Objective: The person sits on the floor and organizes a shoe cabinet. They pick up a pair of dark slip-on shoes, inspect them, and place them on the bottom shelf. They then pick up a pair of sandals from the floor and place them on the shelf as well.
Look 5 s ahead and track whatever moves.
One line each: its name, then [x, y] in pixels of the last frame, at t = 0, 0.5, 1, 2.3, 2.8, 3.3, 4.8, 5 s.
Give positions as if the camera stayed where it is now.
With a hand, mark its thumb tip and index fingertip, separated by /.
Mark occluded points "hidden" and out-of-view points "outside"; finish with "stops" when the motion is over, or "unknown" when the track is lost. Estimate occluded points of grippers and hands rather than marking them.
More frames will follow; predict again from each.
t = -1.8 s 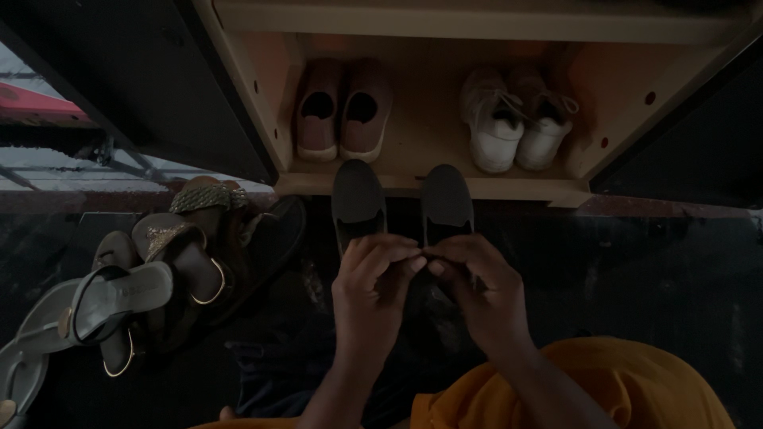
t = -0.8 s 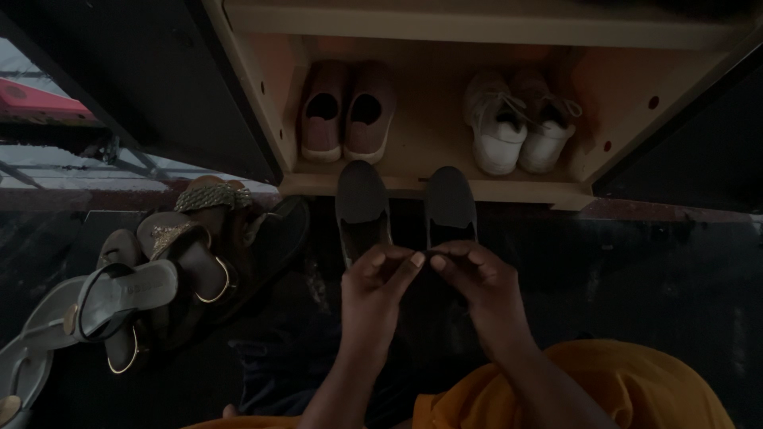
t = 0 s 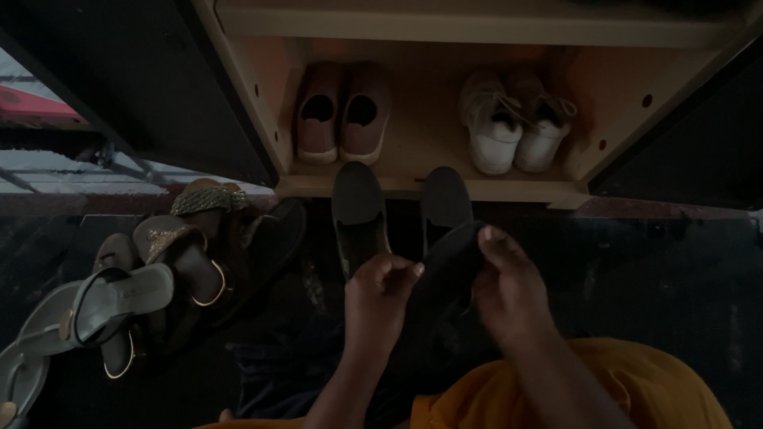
black insole: [438, 286] [444, 275] [451, 267] [458, 255] [458, 257] [457, 258] [401, 234] [374, 240]
left hand: [420, 266]/[414, 272] [417, 276]/[414, 283] [395, 263]/[397, 273] [398, 261]/[399, 269] [410, 271]/[413, 269] [418, 283]/[419, 276] [421, 256]/[391, 217] [345, 245]/[373, 249]
right hand: [488, 232]/[481, 230] [514, 225]/[509, 225] [526, 222]/[517, 216] [546, 221]/[542, 219] [545, 223]/[539, 219] [545, 223]/[541, 221] [512, 222]/[482, 209] [464, 244]/[458, 236]

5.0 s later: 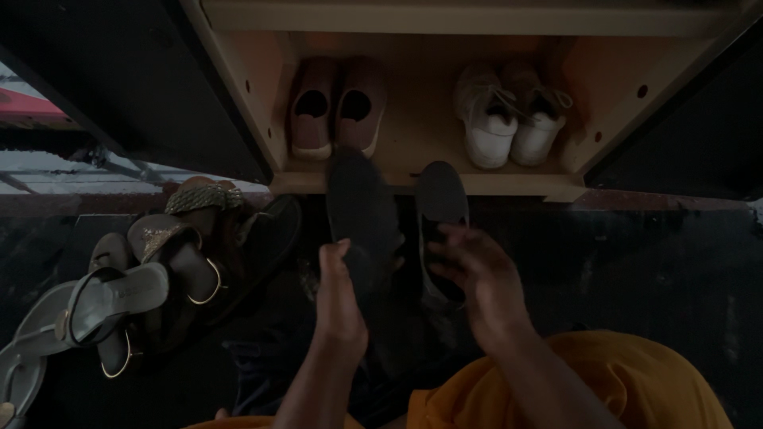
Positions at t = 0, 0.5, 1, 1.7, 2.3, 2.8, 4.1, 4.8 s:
black insole: [366, 232] [370, 241] [438, 239] [462, 247] [463, 238] [437, 251] stops
dark gray slip-on shoe: [354, 223] [354, 223] [354, 223] [358, 234] [347, 191] [366, 227] [365, 264] [365, 265]
left hand: [336, 237]/[366, 241] [335, 238]/[335, 250] [335, 267]/[328, 285] [359, 288]/[353, 307] [349, 267]/[353, 261] [346, 267]/[333, 251] [336, 284]/[340, 292] [317, 245]/[311, 219]
right hand: [456, 235]/[451, 227] [394, 275]/[397, 270] [458, 241]/[471, 208] [470, 248]/[487, 231] [401, 251]/[421, 231] [404, 255]/[406, 244] [390, 278]/[396, 276] [405, 234]/[379, 223]

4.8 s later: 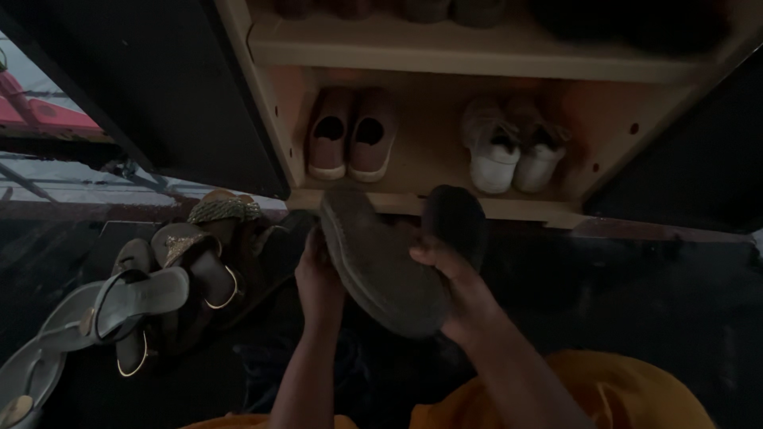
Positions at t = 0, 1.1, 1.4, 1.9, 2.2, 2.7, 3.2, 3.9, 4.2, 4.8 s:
black insole: [458, 232] [458, 232] [458, 232] [458, 232] [458, 232] [458, 232] [458, 232] [458, 232] [449, 240] [445, 243]
dark gray slip-on shoe: [381, 265] [368, 273] [364, 276] [373, 287] [373, 290] [366, 213] [431, 230] [387, 227] [356, 236] [350, 242]
left hand: [329, 251]/[324, 227] [311, 270]/[331, 289] [309, 263]/[335, 285] [312, 264]/[334, 288] [320, 261]/[341, 281] [309, 251]/[337, 272] [319, 222]/[338, 243] [354, 244]/[354, 251] [340, 254]/[343, 266] [338, 260]/[342, 262]
right hand: [415, 241]/[390, 231] [396, 289]/[388, 263] [395, 279]/[372, 266] [393, 274]/[377, 261] [398, 278]/[383, 272] [390, 272]/[405, 214] [458, 253]/[446, 243] [463, 229]/[459, 210] [427, 257]/[476, 223] [432, 267]/[473, 228]

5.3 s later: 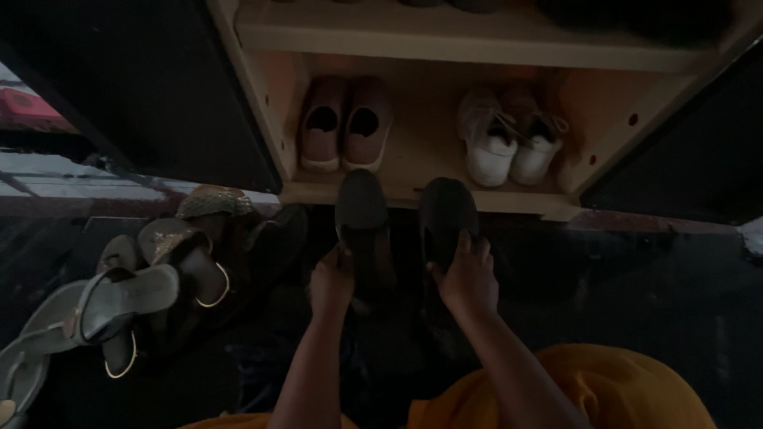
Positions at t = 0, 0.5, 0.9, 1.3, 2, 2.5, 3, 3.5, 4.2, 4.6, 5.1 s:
black insole: [449, 242] [448, 241] [450, 230] [402, 270] [400, 280] [399, 282] [392, 292] [388, 284] [390, 285] [387, 279] [383, 276]
dark gray slip-on shoe: [365, 238] [363, 241] [367, 239] [363, 230] [365, 234] [379, 238] [378, 242] [377, 243] [378, 247] stops
left hand: [347, 251]/[343, 247] [354, 254]/[347, 267] [349, 255]/[345, 258] [345, 259]/[343, 255] [343, 262]/[345, 254] [351, 267]/[353, 254] [353, 269]/[355, 260] [353, 274]/[351, 256] [357, 274]/[356, 265] [361, 270]/[358, 266] [359, 276]/[359, 270]
right hand: [429, 267]/[468, 229] [443, 261]/[479, 232] [467, 232]/[458, 213] [420, 269]/[409, 255] [417, 279]/[408, 272] [406, 276]/[409, 259] [398, 273]/[408, 257] [402, 272]/[400, 256] [405, 302]/[413, 267] [400, 282]/[407, 258] [399, 280]/[403, 262]

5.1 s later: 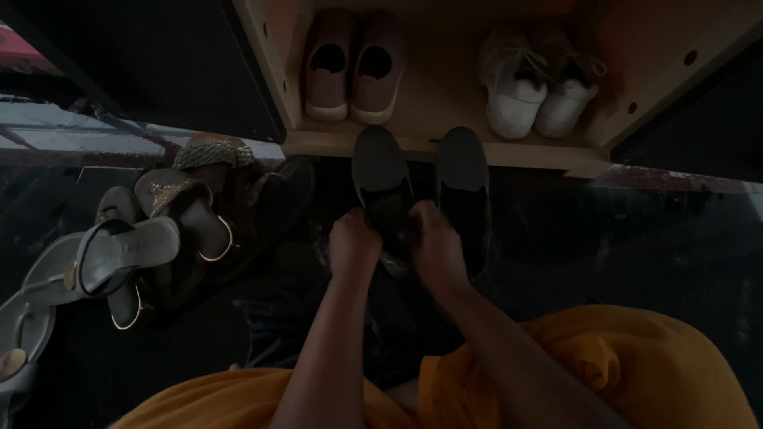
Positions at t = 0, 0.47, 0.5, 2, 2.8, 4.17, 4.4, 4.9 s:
black insole: [392, 222] [399, 226] [399, 226] [398, 224] hidden [425, 196] [435, 192] [451, 200]
dark gray slip-on shoe: [384, 199] [397, 210] [397, 210] [396, 211] [397, 208] [435, 171] [449, 171] [457, 174]
left hand: [366, 227]/[367, 221] [372, 234]/[368, 223] [373, 234]/[367, 222] [372, 237]/[366, 219] [374, 236]/[367, 209] [382, 223]/[382, 202] [416, 207]/[393, 175] [435, 203]/[421, 188]
right hand: [409, 231]/[413, 212] [418, 271]/[423, 268] [417, 273]/[423, 268] [403, 280]/[410, 279] [380, 258]/[385, 229] [438, 207]/[461, 214] [440, 214]/[454, 193] [448, 211]/[460, 196]

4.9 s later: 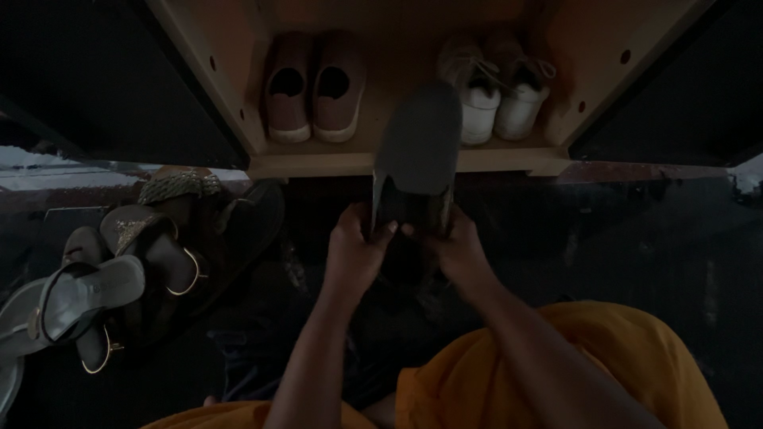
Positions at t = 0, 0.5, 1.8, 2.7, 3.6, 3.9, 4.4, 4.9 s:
black insole: [410, 217] [415, 220] hidden hidden [377, 232] [366, 230] [368, 229] [377, 228]
dark gray slip-on shoe: [414, 191] [419, 197] [393, 212] [352, 237] [378, 213] [366, 213] [368, 214] [374, 215]
left hand: [394, 221]/[380, 207] [396, 230]/[385, 224] [407, 240]/[398, 233] [367, 238]/[363, 234] [342, 229]/[331, 224] [337, 234]/[337, 241] [336, 225]/[339, 227] [346, 230]/[350, 234]
right hand: [407, 228]/[420, 211] [409, 223]/[419, 221] [411, 242]/[420, 250] [404, 279]/[398, 279] [406, 240]/[407, 244] [405, 230]/[410, 211] [434, 247]/[461, 233] [450, 251]/[457, 232]

